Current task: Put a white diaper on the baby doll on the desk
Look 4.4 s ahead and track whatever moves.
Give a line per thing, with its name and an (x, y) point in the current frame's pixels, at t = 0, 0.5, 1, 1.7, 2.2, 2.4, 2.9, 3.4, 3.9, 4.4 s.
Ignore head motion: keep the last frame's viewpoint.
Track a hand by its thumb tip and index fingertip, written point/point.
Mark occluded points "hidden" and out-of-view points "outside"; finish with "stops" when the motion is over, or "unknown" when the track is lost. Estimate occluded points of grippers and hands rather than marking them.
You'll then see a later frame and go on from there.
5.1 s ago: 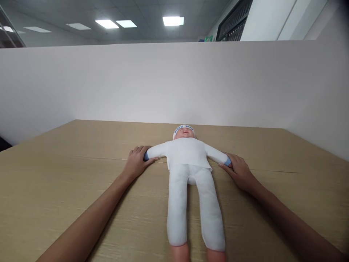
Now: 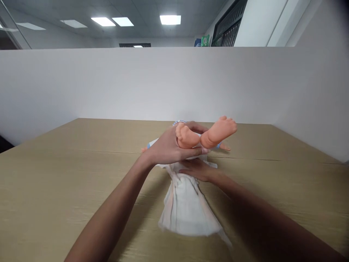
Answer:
baby doll in white clothes: (183, 148) (185, 148) (192, 163) (186, 156) (187, 160) stops
white diaper: (185, 191) (188, 182) (190, 185) (190, 185) (190, 185) (189, 187) (189, 171) (185, 158) (187, 168) (188, 171)
left hand: (208, 152)/(212, 141) (210, 166)/(212, 149) (181, 206)/(190, 191) (163, 202)/(180, 199) (182, 219)/(181, 195) (174, 202)/(179, 196) (179, 161)/(180, 160) (176, 142)/(177, 144) (170, 147)/(169, 146) (207, 158)/(202, 153)
right hand: (184, 165)/(180, 162) (198, 168)/(198, 167) unknown

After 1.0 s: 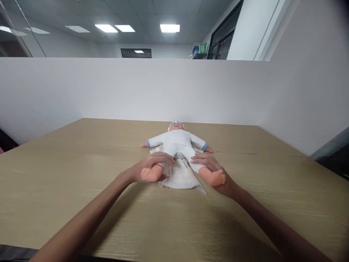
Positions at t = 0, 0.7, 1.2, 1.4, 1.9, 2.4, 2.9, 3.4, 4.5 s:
white diaper: (180, 169) (180, 169) (180, 169) (179, 170) (178, 157) (177, 150) (179, 158) (180, 161) (180, 161)
left hand: (170, 177)/(177, 168) (158, 181)/(171, 177) (172, 191)/(172, 176) (167, 182)/(171, 178) (171, 149)/(172, 149) (170, 137)/(172, 140) (165, 141)/(165, 141) (194, 149)/(191, 146) (190, 154)/(188, 146)

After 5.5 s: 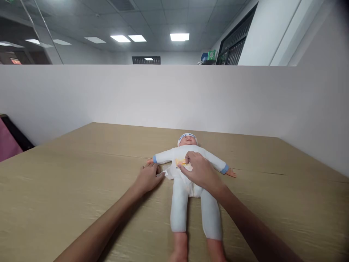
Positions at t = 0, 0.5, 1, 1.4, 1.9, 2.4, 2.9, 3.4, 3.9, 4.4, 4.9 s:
left hand: (164, 173)/(158, 174) (166, 161)/(159, 169) (176, 157)/(169, 166) (184, 156)/(182, 165) (179, 162)/(176, 158) (191, 197)/(187, 201) (184, 202)/(178, 203) (189, 194)/(180, 198) (188, 194)/(185, 195) (186, 190)/(177, 181) (189, 188)/(186, 190)
right hand: (181, 163)/(188, 164) (177, 165)/(178, 163) (175, 165)/(181, 163) (183, 161)/(189, 168) (194, 161)/(195, 164) (200, 181)/(196, 164) (201, 200)/(203, 206) (196, 203)/(197, 204) (195, 204)/(195, 198) (200, 192)/(205, 191) (200, 193)/(200, 196)

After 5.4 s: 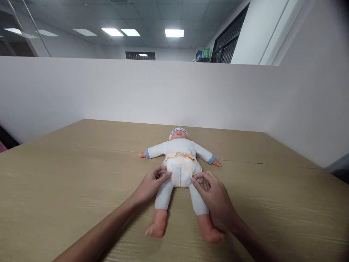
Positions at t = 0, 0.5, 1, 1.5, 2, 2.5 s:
left hand: (173, 173)/(171, 175) (192, 160)/(190, 153) (194, 165)/(192, 155) (194, 166)/(192, 153) (174, 149)/(172, 140) (166, 151)/(161, 150)
right hand: (193, 178)/(195, 181) (191, 154)/(196, 161) (192, 153)/(196, 160) (193, 165)/(189, 158) (203, 160)/(199, 146) (198, 153)/(197, 153)

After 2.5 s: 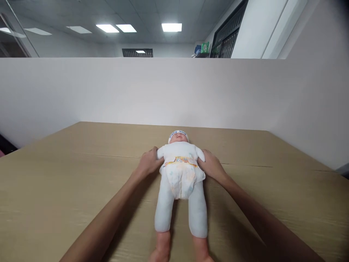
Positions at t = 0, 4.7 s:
baby doll in white clothes: (181, 164) outside
white diaper: (182, 178) outside
left hand: (165, 157)/(159, 156) outside
right hand: (199, 158)/(198, 157) outside

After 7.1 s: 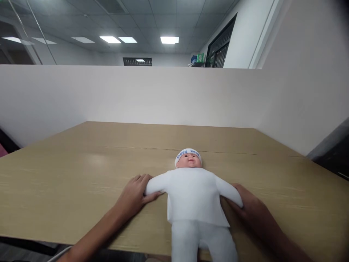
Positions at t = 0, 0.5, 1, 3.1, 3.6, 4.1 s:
baby doll in white clothes: (196, 215) (188, 161) (185, 148) stops
white diaper: hidden hidden hidden hidden (196, 249) outside
left hand: (160, 192)/(153, 185) (164, 154)/(159, 148) (161, 146)/(157, 141) unknown
right hand: (227, 196)/(226, 191) (208, 156)/(210, 152) (204, 147)/(205, 143) unknown

